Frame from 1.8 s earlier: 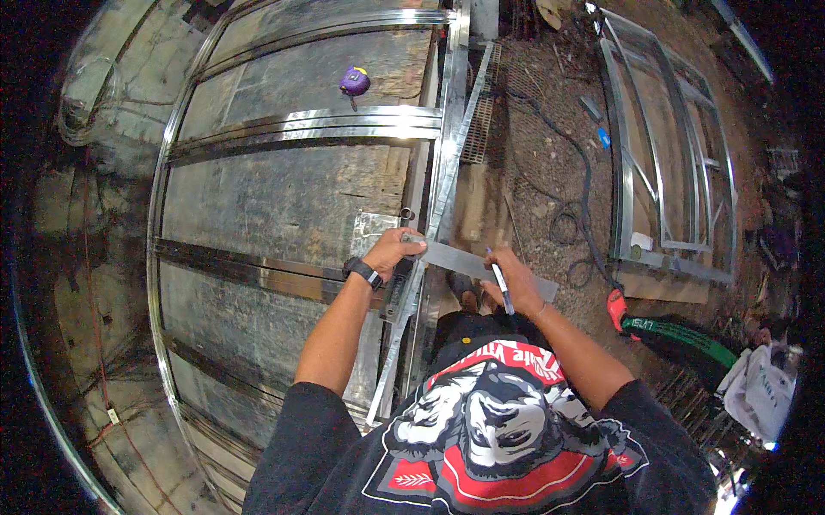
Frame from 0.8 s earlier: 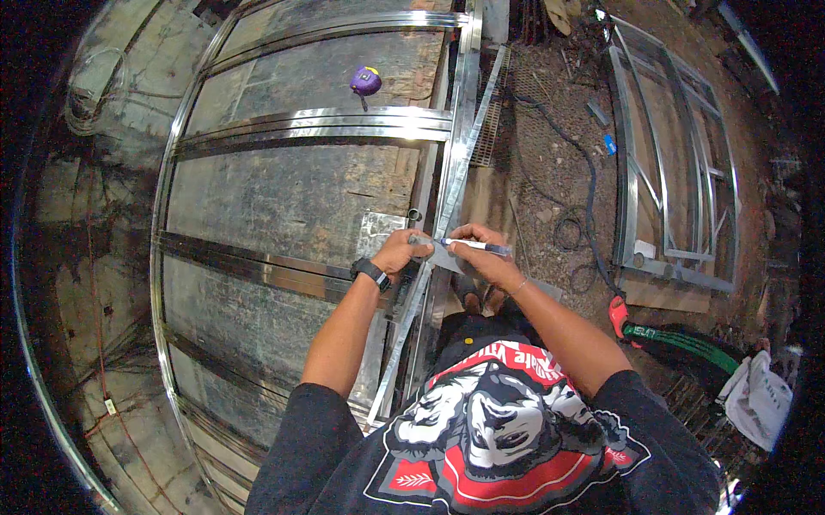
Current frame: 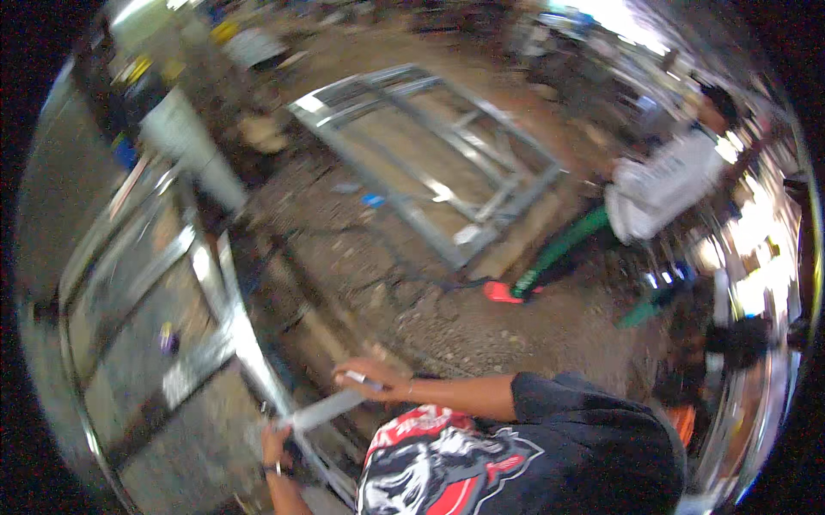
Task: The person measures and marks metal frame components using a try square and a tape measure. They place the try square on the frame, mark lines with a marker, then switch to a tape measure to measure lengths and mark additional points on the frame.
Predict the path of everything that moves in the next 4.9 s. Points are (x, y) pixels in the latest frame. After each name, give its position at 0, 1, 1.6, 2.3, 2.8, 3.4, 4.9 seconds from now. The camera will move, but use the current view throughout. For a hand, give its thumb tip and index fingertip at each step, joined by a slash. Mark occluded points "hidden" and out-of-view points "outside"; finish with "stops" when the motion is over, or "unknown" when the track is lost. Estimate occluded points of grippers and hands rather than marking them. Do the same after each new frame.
steel try square: (320, 412) (327, 401) (328, 401) (328, 410) (323, 411) (337, 410) (281, 389)
white and blue marker pen: (363, 380) (444, 354) (422, 350) (438, 326) (444, 327) (356, 369) (325, 371)
long thin metal strip: (267, 384) (243, 350) (241, 350) (247, 351) (245, 342) (241, 345) (279, 418)
left hand: (289, 429)/(285, 419) (276, 421)/(279, 422) (271, 416)/(276, 418) (274, 429)/(281, 431) (266, 424)/(273, 427) (262, 405)/(267, 406) (234, 388)/(253, 385)
right hand: (341, 382)/(339, 375) (428, 351)/(426, 341) (406, 343)/(404, 335) (420, 324)/(417, 320) (428, 323)/(425, 321) (352, 390)/(339, 370) (322, 381)/(308, 365)

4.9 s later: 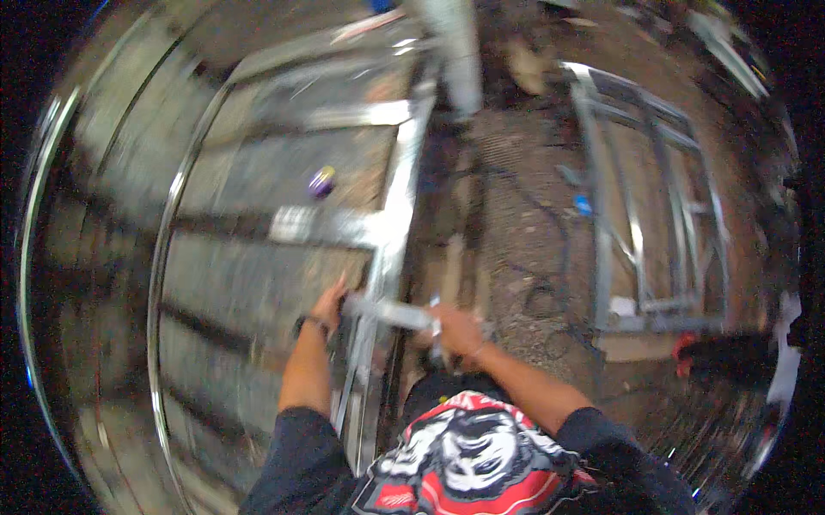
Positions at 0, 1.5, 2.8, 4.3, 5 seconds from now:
steel try square: (384, 312) (387, 342) (393, 344) (381, 342) (389, 342)
white and blue marker pen: (436, 330) (444, 361) (447, 359) (401, 334) (420, 349)
long thin metal strip: (360, 328) (372, 316) stops
left hand: (343, 278)/(360, 285) (356, 340)/(371, 334) (364, 335)/(369, 336) stops
right hand: (426, 335)/(426, 313) (430, 369)/(431, 343) (432, 367)/(433, 341) (384, 335)/(385, 328) (401, 347)/(407, 330)

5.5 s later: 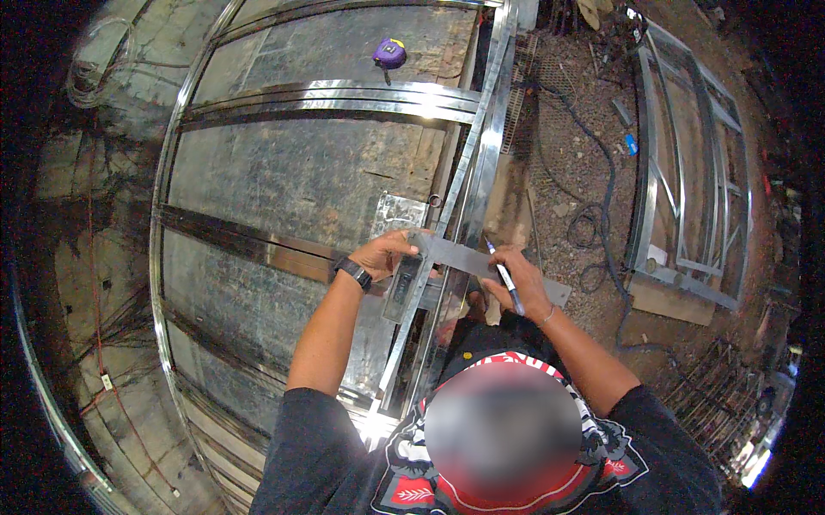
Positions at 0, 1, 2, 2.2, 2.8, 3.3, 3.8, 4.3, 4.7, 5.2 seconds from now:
white and blue marker pen: (505, 278) (505, 274) (497, 249) (510, 259) (505, 294) (506, 291) (507, 290) (505, 268) (483, 251) (488, 257)
left hand: (417, 248)/(434, 237) (429, 245)/(429, 243) (431, 246)/(432, 245) (430, 245)/(432, 243) (423, 261)/(434, 243) (430, 257)/(430, 245) stops
right hand: (487, 283)/(494, 260) (492, 278)/(497, 254) (472, 247)/(473, 238) (484, 257)/(491, 240) (492, 300)/(494, 278) (491, 297)/(494, 275) (493, 296)/(495, 275) (483, 268)/(486, 253) (457, 250)/(458, 243) (468, 257)/(467, 250)

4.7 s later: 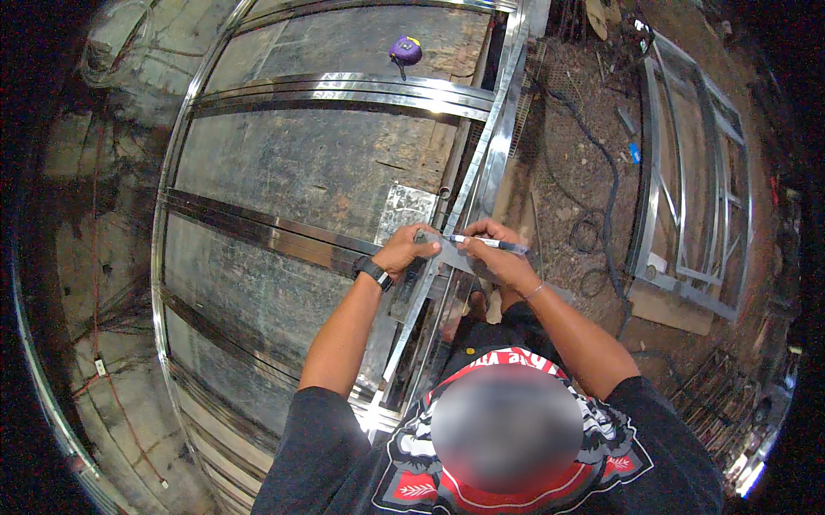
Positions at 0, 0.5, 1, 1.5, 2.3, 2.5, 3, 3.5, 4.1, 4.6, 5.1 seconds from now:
steel try square: (454, 257) (454, 258) (446, 273) (434, 275) (458, 283) (462, 267) stops
white and blue marker pen: (490, 243) (495, 249) (485, 294) (485, 302) (517, 312) (522, 303) (515, 302) (515, 301) (520, 303) (519, 303) (511, 274)
long thin metal strip: (452, 219) (451, 221) (438, 227) (443, 221) (440, 252) (440, 252) (446, 247) (454, 250) (458, 247) stops
left hand: (441, 247)/(438, 240) (440, 247)/(437, 240) (411, 262)/(410, 249) (378, 230)/(405, 247) (403, 251)/(419, 268) (405, 237)/(422, 262) (425, 255)/(432, 265) (427, 254)/(434, 261) (439, 257)/(444, 260) stops
right hand: (465, 241)/(465, 235) (475, 248)/(474, 242) (478, 296)/(479, 274) (477, 303)/(475, 285) (502, 317)/(507, 297) (502, 307)/(510, 284) (499, 307)/(505, 284) (499, 306)/(504, 282) (505, 309)/(508, 284) (505, 307)/(509, 285) (494, 271)/(494, 260)

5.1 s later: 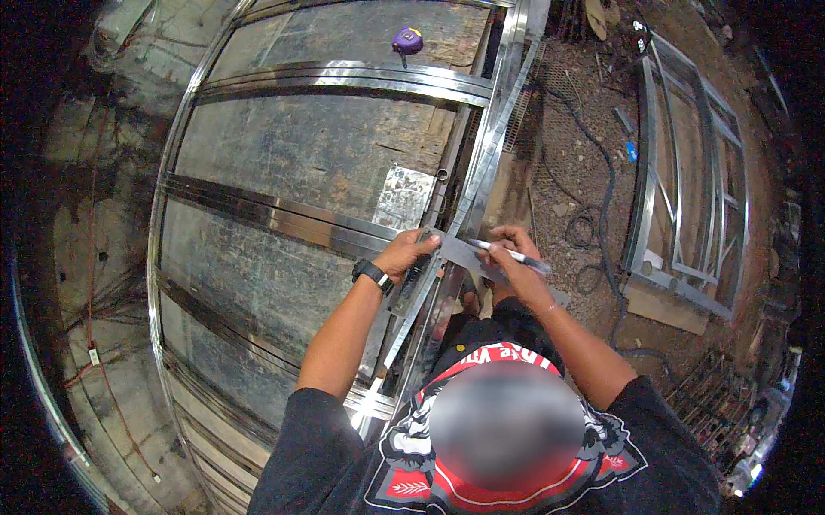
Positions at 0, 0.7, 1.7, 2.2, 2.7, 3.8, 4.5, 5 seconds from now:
steel try square: (462, 254) (454, 252) (459, 281) (444, 301) (451, 304) stops
white and blue marker pen: (508, 254) (493, 246) (512, 310) (490, 332) (493, 330) (493, 326) stops
long thin metal strip: (456, 223) (456, 222) (454, 244) (444, 256) (449, 255) stops
left hand: (439, 238)/(442, 245) (439, 237)/(443, 244) (391, 249)/(412, 275) (416, 297)/(424, 289) (423, 288)/(428, 286) stops
right hand: (491, 250)/(491, 239) (470, 244)/(470, 237) (493, 312)/(502, 293) (472, 332)/(479, 312) (476, 332)/(484, 313) (476, 330)/(485, 310) (475, 330)/(486, 310) (475, 324)/(484, 302)

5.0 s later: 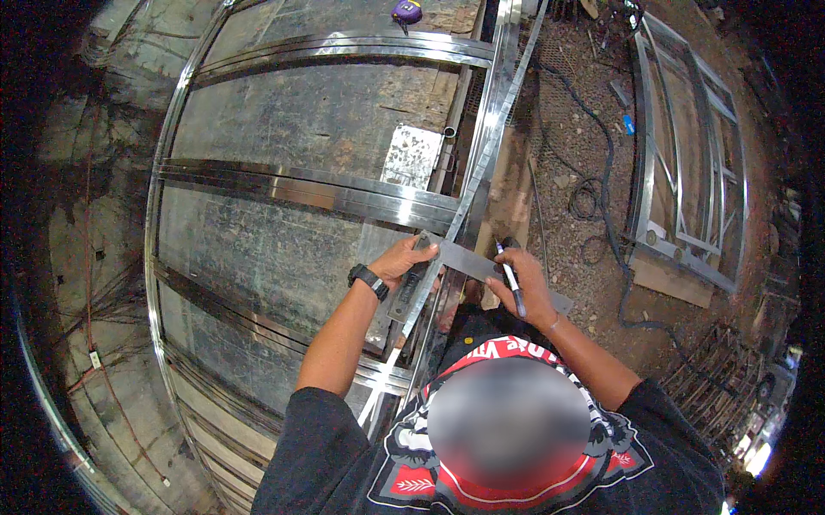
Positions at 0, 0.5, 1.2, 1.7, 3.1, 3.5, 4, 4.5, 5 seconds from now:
steel try square: (465, 261) (465, 261) (452, 257) (454, 257) (460, 275) (461, 275) (461, 274) (450, 270) (449, 268)
white and blue marker pen: (511, 278) (506, 276) (488, 256) (496, 259) (504, 303) (504, 302) (504, 300) (491, 265) (486, 259)
right hand: (492, 282)/(500, 258) (491, 276)/(497, 255) (467, 252)/(464, 241) (478, 256)/(477, 246) (489, 304)/(494, 282) (489, 304)/(494, 282) (490, 303)/(494, 281) (467, 262)/(467, 255) (462, 259)/(462, 255)

